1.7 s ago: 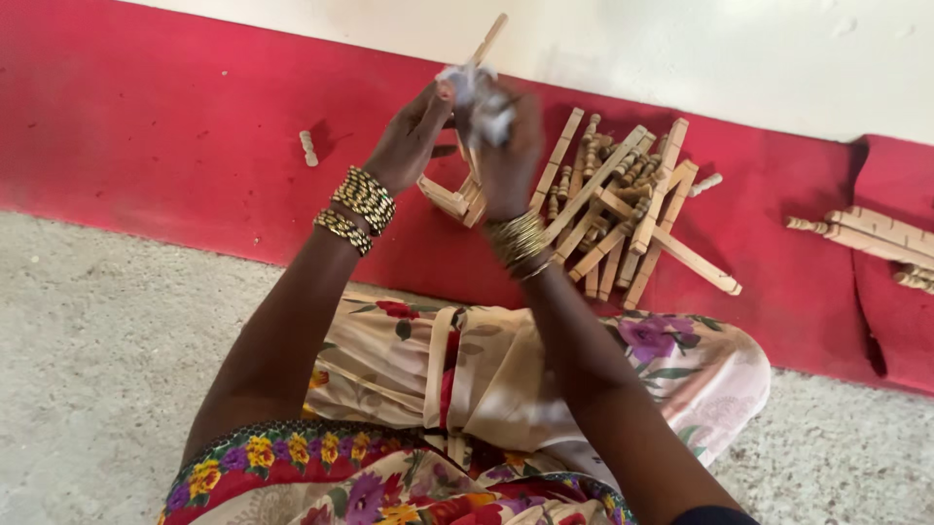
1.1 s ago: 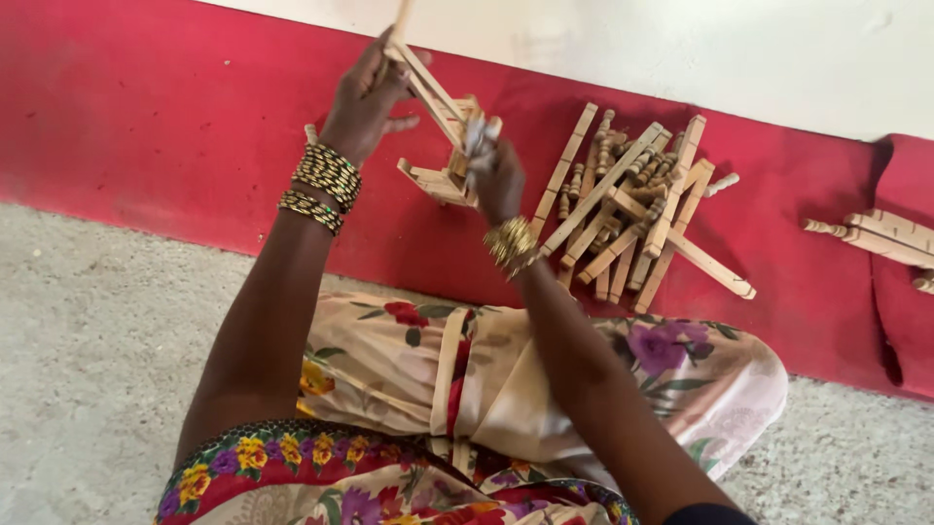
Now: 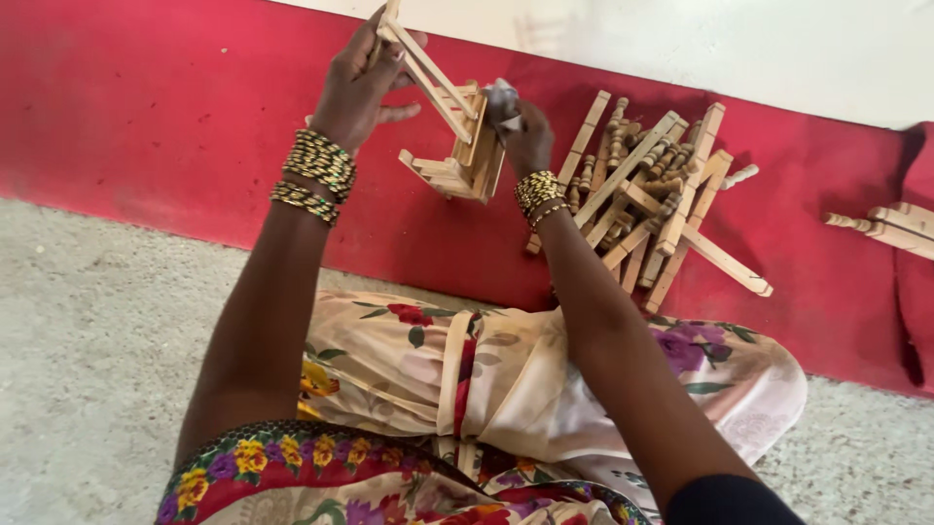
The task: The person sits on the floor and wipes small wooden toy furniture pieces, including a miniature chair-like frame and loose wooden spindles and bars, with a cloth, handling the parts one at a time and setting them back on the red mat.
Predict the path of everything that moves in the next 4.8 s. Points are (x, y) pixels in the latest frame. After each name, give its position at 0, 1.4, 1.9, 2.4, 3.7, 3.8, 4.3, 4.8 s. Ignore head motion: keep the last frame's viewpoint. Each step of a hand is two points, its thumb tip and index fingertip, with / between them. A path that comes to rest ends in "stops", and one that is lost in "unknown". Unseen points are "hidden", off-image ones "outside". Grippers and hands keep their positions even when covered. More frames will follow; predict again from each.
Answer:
miniature wooden cart frame: (464, 134) (514, 152) (515, 142) (505, 132) (491, 165) (489, 165) (489, 169) (481, 182)
small grey-white cloth: (502, 105) (563, 80) (555, 64) (519, 161) (512, 173) (507, 167) (508, 187) (495, 138)
left hand: (393, 47)/(390, 6) (531, 63)/(538, 61) (517, 70)/(523, 53) (490, 87)/(489, 97) (479, 88)/(463, 65) (482, 85)/(467, 72) (473, 97)/(458, 90) (490, 80)/(469, 70)
right hand: (506, 115)/(514, 87) (550, 100)/(562, 68) (542, 77)/(555, 36) (510, 159)/(513, 138) (522, 182)/(523, 177) (515, 175)/(518, 169) (503, 181)/(505, 184) (493, 147)/(495, 133)

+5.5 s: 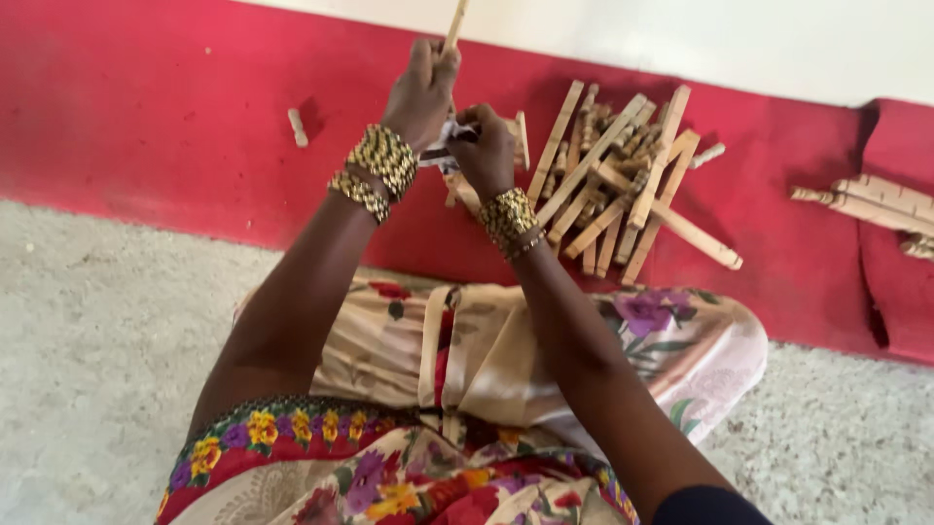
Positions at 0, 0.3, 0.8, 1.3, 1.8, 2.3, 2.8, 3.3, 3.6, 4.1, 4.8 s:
miniature wooden cart frame: (458, 175) (468, 153) (460, 152) (448, 148) (438, 160) (465, 174) (468, 171) (474, 158) (475, 153) (472, 152) (467, 151)
small grey-white cloth: (450, 146) (494, 101) (507, 162) (492, 173) (496, 173) (519, 180) (509, 179) (452, 183) (480, 169) (506, 188) (498, 191)
left hand: (455, 53)/(449, 66) (456, 68)/(435, 58) (431, 72)/(412, 56) (368, 92)/(359, 74) (452, 195)/(452, 182) (489, 201)/(489, 195) (461, 203)/(458, 182) (463, 185)/(456, 172) (479, 185)/(477, 167) (480, 173)/(489, 162) (487, 178)/(496, 159)
right hand: (451, 137)/(458, 123) (531, 90)/(513, 67) (512, 158)/(524, 147) (492, 178)/(491, 163) (483, 172)/(492, 154) (513, 175)/(525, 176) (499, 181)/(504, 173) (464, 182)/(451, 177) (505, 188)/(492, 176) (515, 183)/(525, 170) (497, 179)/(511, 167)

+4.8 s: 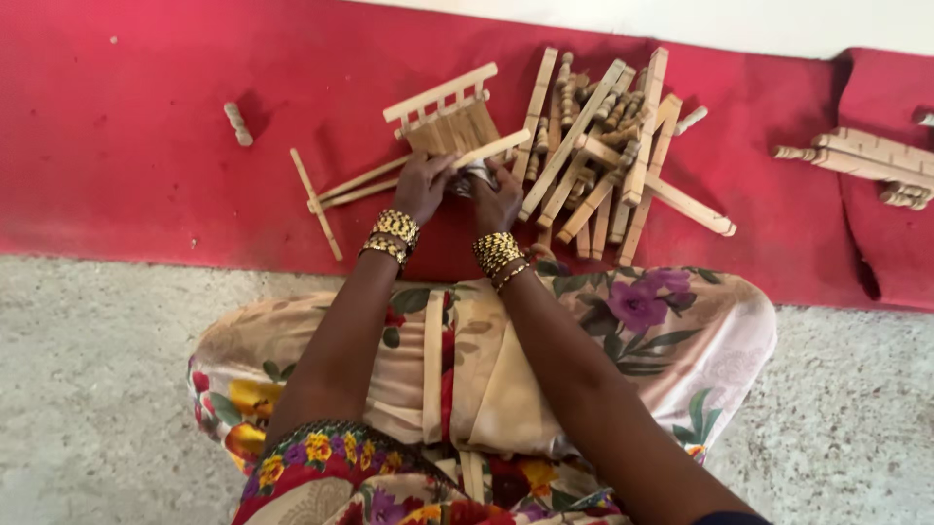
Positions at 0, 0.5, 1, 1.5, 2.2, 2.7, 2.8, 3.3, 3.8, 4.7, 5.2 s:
miniature wooden cart frame: (435, 136) (442, 132) (448, 132) (446, 134) (441, 130) (444, 140) (445, 141) (458, 166) (448, 177) stops
small grey-white cloth: (471, 176) (469, 182) (441, 188) (430, 196) (482, 173) (499, 118) (489, 109) (486, 130) (478, 146) (450, 148) (433, 130)
left hand: (459, 163)/(467, 142) (459, 156)/(470, 147) (460, 156)/(458, 154) (461, 157)/(468, 154) (477, 143)/(494, 130) (469, 190)/(471, 180) (472, 186)/(477, 183) (442, 112)/(431, 105) (439, 116)/(447, 115) (418, 145)/(427, 145) (423, 150)/(427, 148)
right hand: (470, 163)/(483, 149) (469, 166)/(478, 156) (445, 170)/(455, 165) (424, 177)/(443, 176) (486, 165)/(499, 162) (517, 111)/(512, 90) (502, 93)/(496, 73) (478, 120)/(475, 106) (482, 135)/(486, 118) (450, 137)/(443, 132) (426, 130)/(418, 126)

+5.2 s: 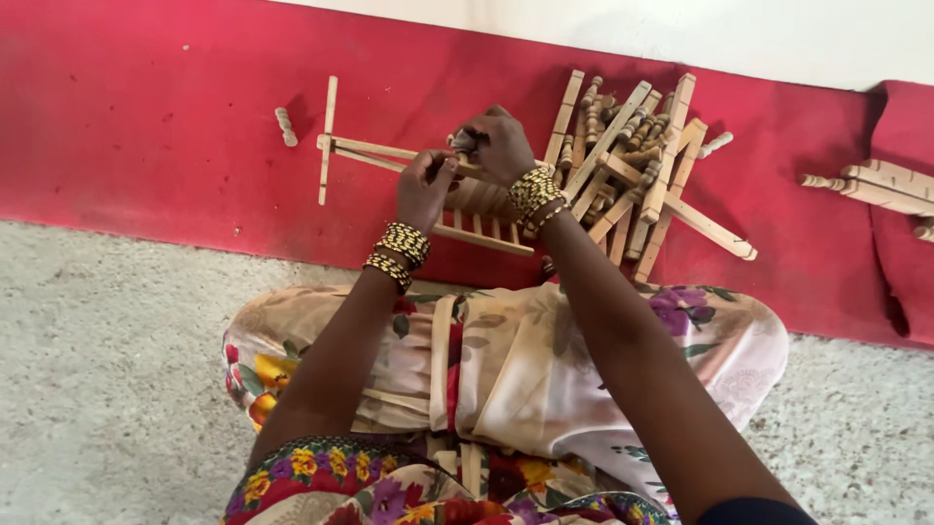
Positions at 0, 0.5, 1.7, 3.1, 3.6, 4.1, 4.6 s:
miniature wooden cart frame: (467, 187) (467, 185) (482, 172) (437, 154) (467, 149) (448, 147) (462, 150)
small grey-white cloth: (463, 141) (513, 180) (534, 175) (509, 158) (561, 146) (442, 81) (459, 20)
left hand: (452, 160)/(456, 158) (451, 158)/(455, 159) (484, 159)/(470, 155) (382, 88)/(377, 73) (429, 86)/(459, 63) (390, 32)/(448, 18) (434, 66)/(435, 32)
right hand: (457, 141)/(449, 137) (509, 169)/(506, 163) (531, 168)/(527, 167) (497, 161)/(501, 145) (564, 134)/(558, 126) (458, 89)/(467, 61) (470, 16)/outside

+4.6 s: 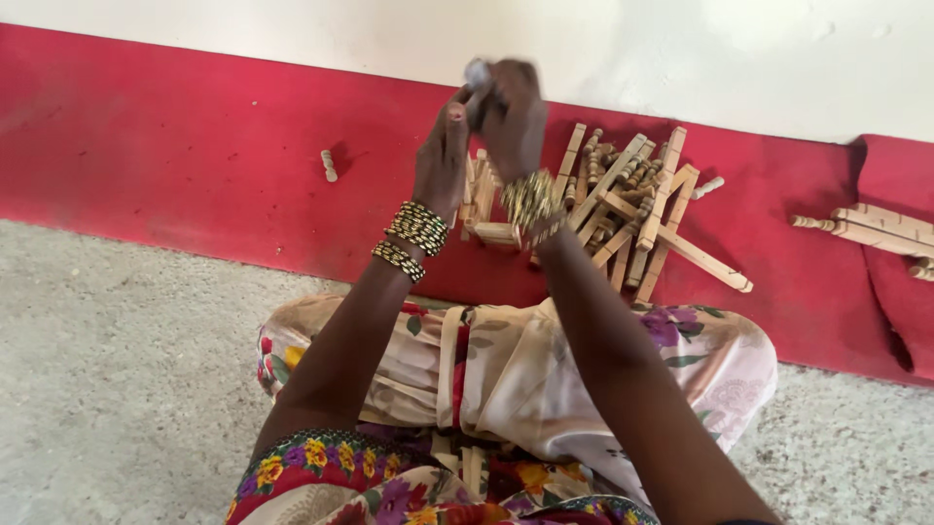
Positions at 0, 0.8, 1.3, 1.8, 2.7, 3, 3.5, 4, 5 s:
miniature wooden cart frame: (477, 187) (464, 199) (459, 169) (473, 193) (472, 180) (478, 183) (483, 192) (488, 179) (500, 155)
small grey-white cloth: (479, 82) (471, 167) (454, 191) (487, 163) (476, 193) (495, 202) (494, 156) (475, 223) (495, 185)
left hand: (456, 115)/(459, 91) (458, 105)/(462, 85) (450, 95)/(464, 87) (460, 97)/(473, 91) (470, 106)/(467, 89) (463, 95)/(463, 75) (485, 98)/(482, 78) (483, 98)/(487, 90) (512, 107)/(513, 106)
right hand: (488, 79)/(482, 65) (472, 158)/(481, 154) (459, 169)/(464, 167) (494, 146)/(491, 141) (473, 182)/(462, 178) (490, 185)/(485, 186) (494, 153)/(503, 168) (482, 232)/(480, 228) (512, 170)/(509, 149)

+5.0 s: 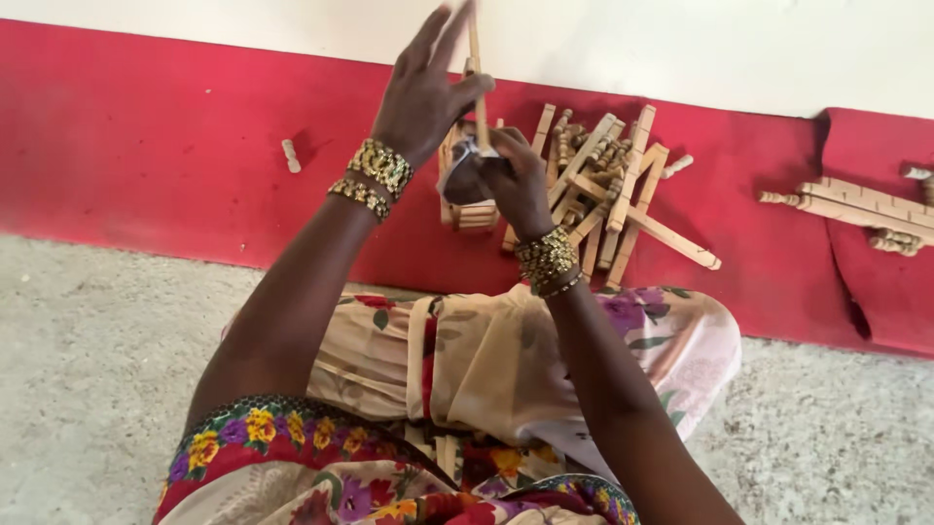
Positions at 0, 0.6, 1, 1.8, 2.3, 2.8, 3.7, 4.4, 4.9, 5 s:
miniature wooden cart frame: (467, 140) (470, 196) (450, 160) (467, 194) (492, 187) (469, 183) (447, 165) (470, 167) stops
small grey-white cloth: (464, 171) (478, 152) (474, 146) (467, 109) (506, 47) (473, 127) (453, 148) (500, 168) (478, 212) (480, 195)
left hand: (476, 89)/(477, 88) (461, 59)/(450, 88) (419, 55)/(434, 84) (417, 60)/(443, 124) (441, 86)/(488, 141) (453, 72)/(460, 108) (409, 67)/(414, 99) (445, 64)/(441, 84) (419, 51)/(418, 72) (422, 59)/(421, 84)
right hand: (480, 155)/(476, 133) (506, 144)/(500, 124) (464, 154)/(465, 147) (473, 103)/(477, 77) (512, 44)/(506, 16) (473, 121)/(482, 102) (445, 134)/(450, 127) (502, 156)/(501, 151) (468, 195)/(478, 186) (478, 178)/(488, 171)

